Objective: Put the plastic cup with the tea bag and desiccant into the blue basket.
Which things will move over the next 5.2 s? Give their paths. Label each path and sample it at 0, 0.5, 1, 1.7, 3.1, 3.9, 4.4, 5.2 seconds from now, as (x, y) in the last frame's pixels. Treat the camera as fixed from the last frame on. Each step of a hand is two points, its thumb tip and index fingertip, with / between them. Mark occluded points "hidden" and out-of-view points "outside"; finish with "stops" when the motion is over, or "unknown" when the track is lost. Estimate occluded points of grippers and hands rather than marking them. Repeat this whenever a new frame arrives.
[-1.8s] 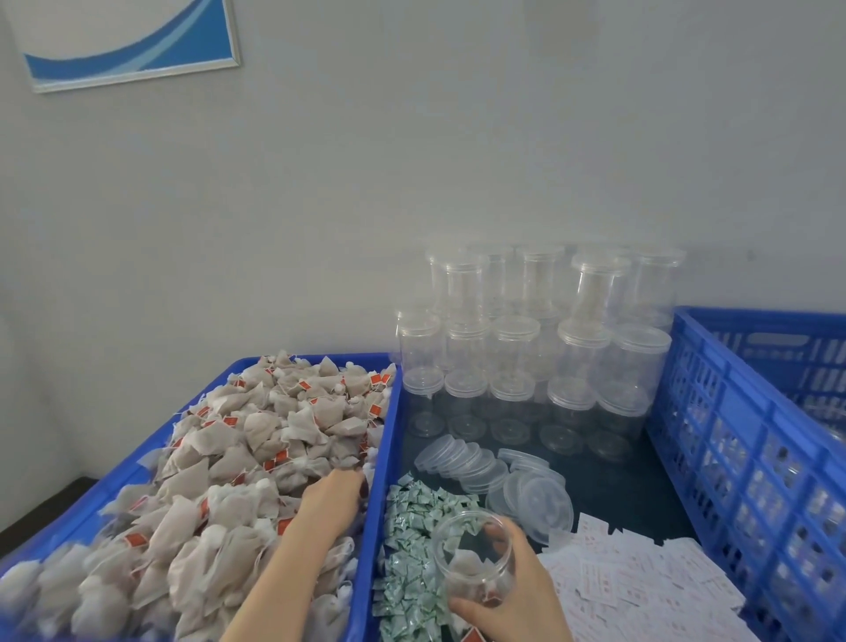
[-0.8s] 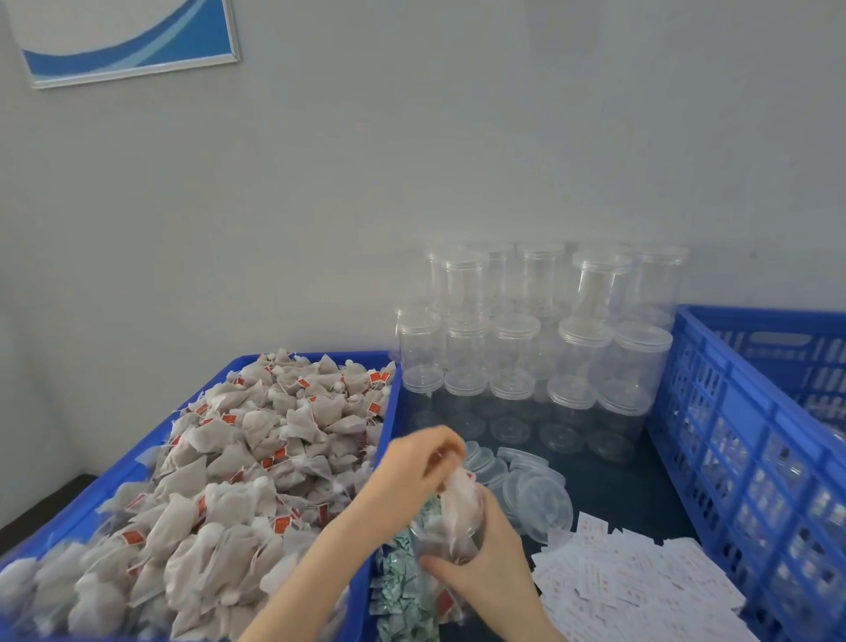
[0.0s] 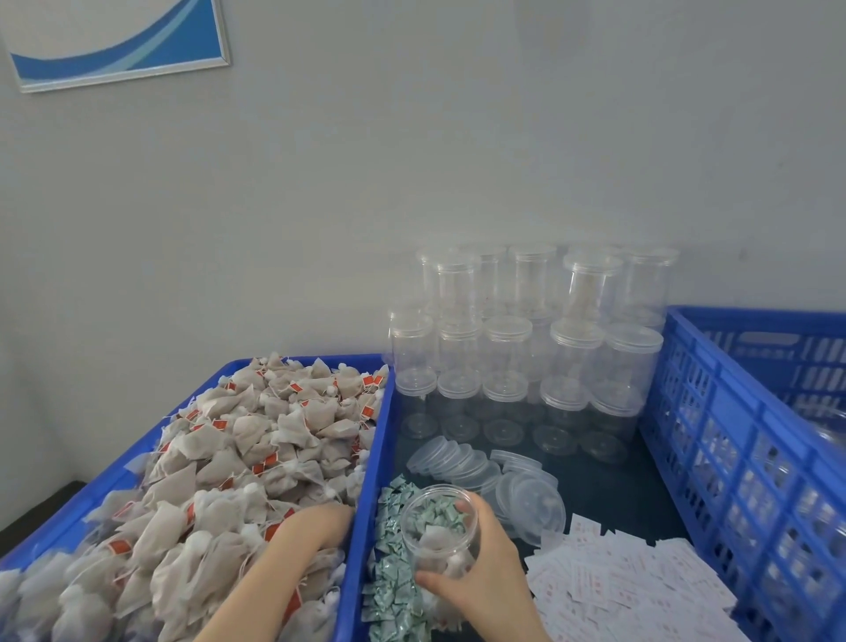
clear plastic cup: (442, 549) (438, 554) (435, 553) (453, 555) (466, 561) (505, 557) (610, 544) (653, 557)
white tea bag with red tag: hidden hidden (366, 435) (452, 550) (465, 559) hidden hidden hidden
white tea bag with red tag: hidden hidden hidden hidden hidden (501, 542) (610, 531) (655, 541)
left hand: (346, 527)/(348, 530) (357, 510)/(354, 506) (364, 429)/(368, 420) (417, 465)/(433, 465) (328, 496)/(338, 502) (496, 514)/(514, 518) (531, 532)/(533, 525) (563, 559)/(568, 566)
right hand: (409, 588)/(442, 495) (409, 594)/(442, 508) (405, 598)/(438, 506) (419, 590)/(453, 501) (427, 609)/(471, 506) (469, 580)/(497, 500) (570, 564)/(617, 499) (612, 566)/(665, 508)

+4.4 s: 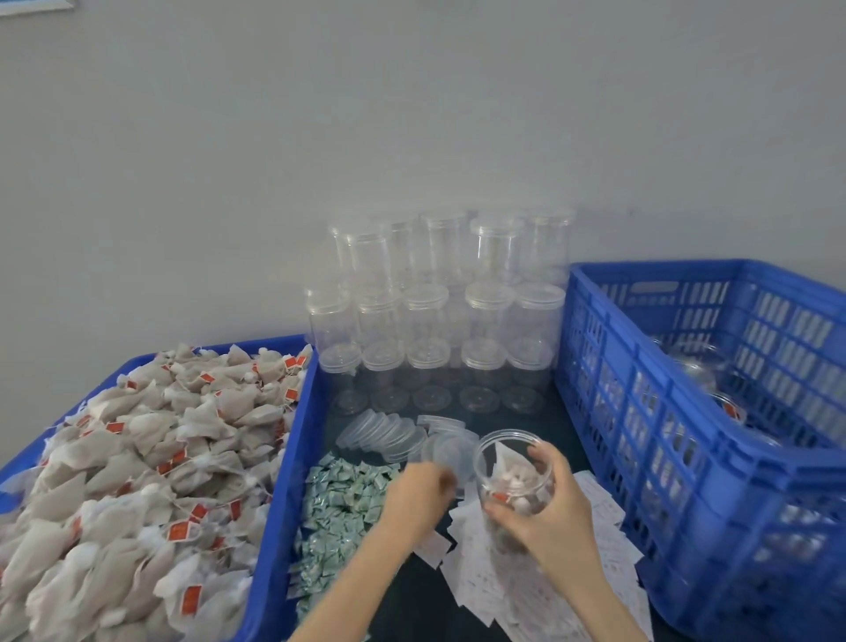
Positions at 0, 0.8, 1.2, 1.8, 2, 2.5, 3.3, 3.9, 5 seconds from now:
clear plastic cup: (513, 486) (550, 490) (547, 495) (517, 498) (510, 499) (495, 506) (494, 499) (505, 463) (783, 277)
white tea bag with red tag: (513, 474) (551, 476) (549, 482) (513, 481) (507, 480) (494, 487) (497, 490) (500, 449) (774, 281)
white paper slip with red print: hidden hidden (477, 441) (520, 494) (514, 495) (501, 504) (490, 492) (511, 454) hidden
small green desiccant packet: hidden hidden hidden hidden hidden (358, 469) (473, 461) hidden hidden
left hand: (450, 486)/(453, 479) (481, 505)/(486, 511) (457, 448)/(464, 468) (489, 467)/(478, 469) (400, 463)/(402, 463) (356, 484)/(367, 483) (477, 460)/(488, 451) (524, 488)/(479, 390) (519, 444)/(538, 441)
right hand: (479, 509)/(520, 444) (515, 505)/(560, 446) (513, 513)/(557, 452) (485, 523)/(522, 456) (483, 529)/(517, 464) (465, 540)/(502, 469) (458, 523)/(496, 450) (522, 473)/(521, 399) (755, 246)/(798, 241)

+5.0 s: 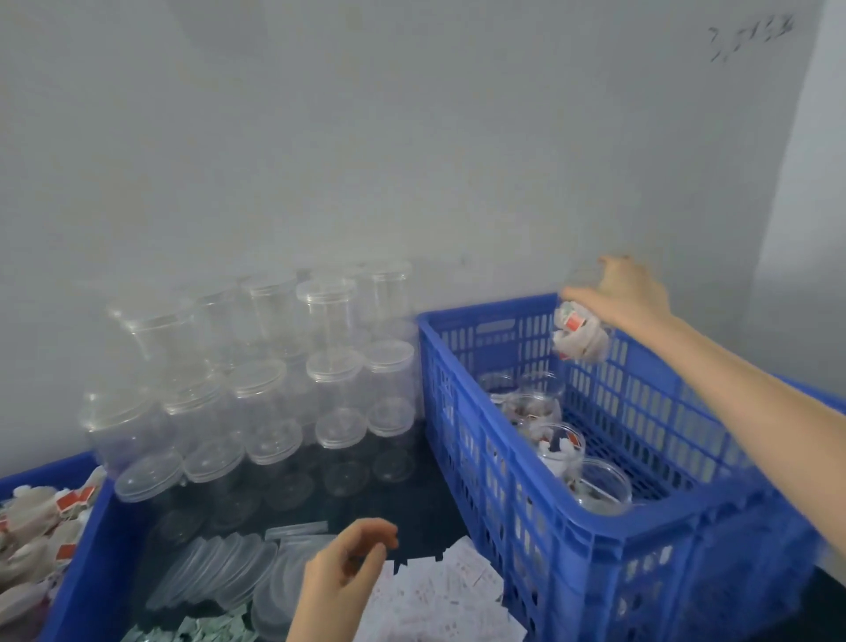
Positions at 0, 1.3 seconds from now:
clear plastic cup: (584, 318) (585, 429)
right hand: (559, 293)/(589, 285) (595, 446)/(575, 387)

